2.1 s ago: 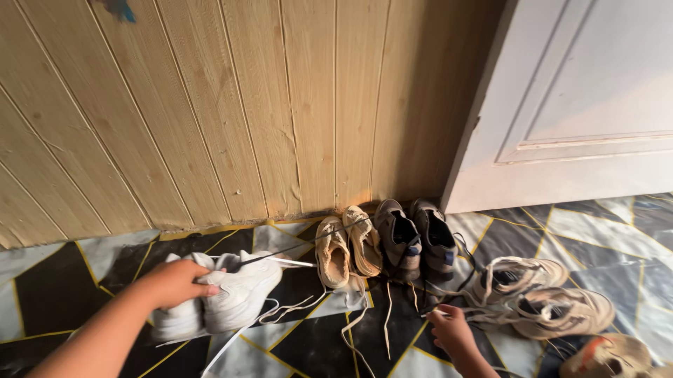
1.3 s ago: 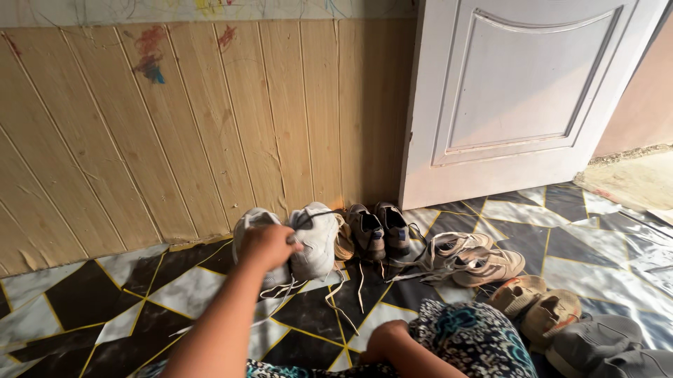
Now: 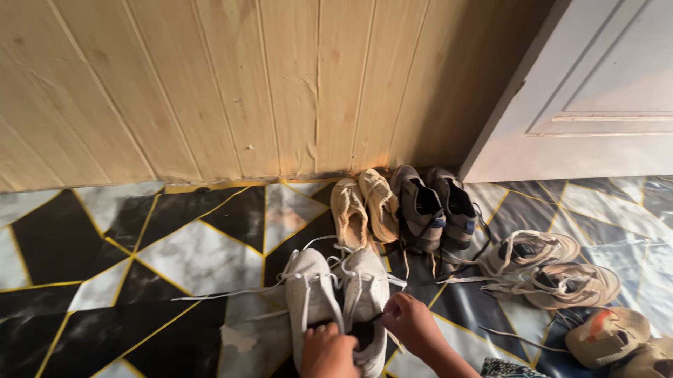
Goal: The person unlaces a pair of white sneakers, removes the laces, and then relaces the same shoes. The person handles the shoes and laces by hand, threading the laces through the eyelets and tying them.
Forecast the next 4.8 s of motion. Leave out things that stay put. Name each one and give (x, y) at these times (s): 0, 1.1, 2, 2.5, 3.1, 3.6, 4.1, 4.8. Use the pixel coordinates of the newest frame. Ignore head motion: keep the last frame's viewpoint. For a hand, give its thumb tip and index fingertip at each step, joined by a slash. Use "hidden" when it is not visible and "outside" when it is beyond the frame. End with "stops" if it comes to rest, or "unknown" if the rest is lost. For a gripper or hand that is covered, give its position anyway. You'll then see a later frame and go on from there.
white sneaker: (311, 302) (293, 279) (314, 305) (321, 326) (325, 325) (318, 320) (316, 322) (320, 309)
white sneaker: (365, 305) (339, 279) stops
white shoelace: (247, 292) (222, 281) (222, 281) (250, 289) (261, 265) (279, 277) (301, 277) (346, 249)
left hand: (363, 369)/(355, 348) (279, 284)/(272, 278) (310, 284)/(291, 273) (310, 280)/(312, 286) (316, 272)/(305, 279) (306, 265)/(291, 288) (305, 305)/(300, 304) (299, 297)/(287, 295)
right hand: (389, 309)/(390, 306) (370, 276)/(358, 247) (332, 286)/(332, 260) (330, 298)/(326, 283) (339, 287)/(341, 281) (346, 290)/(348, 276) (380, 230)/(372, 226) (452, 203)/(468, 183)

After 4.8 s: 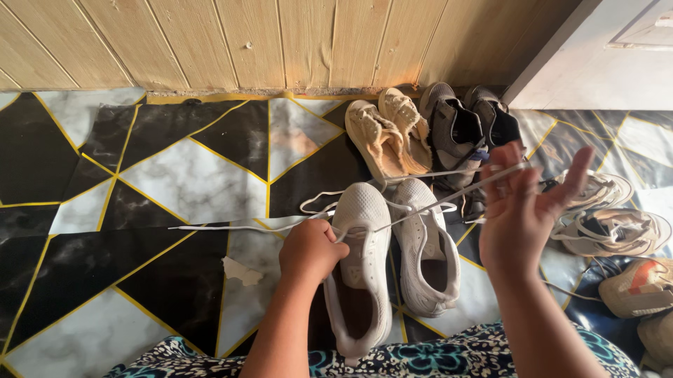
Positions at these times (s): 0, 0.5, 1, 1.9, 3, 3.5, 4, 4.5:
white sneaker: (360, 268) (351, 268) (351, 279) (358, 284) (358, 285) (359, 283) stops
white shoelace: (442, 201) (446, 245) (408, 248) (355, 237) (358, 239) (358, 233) (259, 215) (243, 241)
left hand: (338, 251)/(326, 247) (343, 244)/(337, 246) (339, 250)/(339, 254) (344, 250)/(347, 253) (341, 251)/(346, 252) (347, 247)/(347, 250) (142, 212)/(136, 211) (105, 211)/(33, 243)
right hand: (557, 169)/(577, 149) (664, 205)/(657, 198) (439, 236)/(433, 224) (367, 251)/(367, 244) (358, 253)/(368, 249) (357, 252)/(360, 248) (379, 262)/(377, 211) (377, 256)/(387, 245)

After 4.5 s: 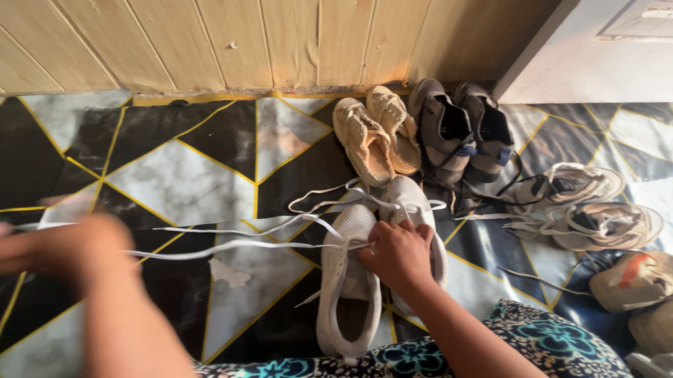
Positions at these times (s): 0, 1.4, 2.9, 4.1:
white shoelace: (226, 246) (314, 222) (383, 219) (311, 257)
left hand: (82, 222)/(6, 257) (309, 209)/(314, 221) (344, 241)/(337, 237) (333, 222)/(334, 227)
right hand: (364, 256)/(374, 244) (364, 260)/(362, 250) (434, 169)/(410, 179) (333, 282)/(331, 268)

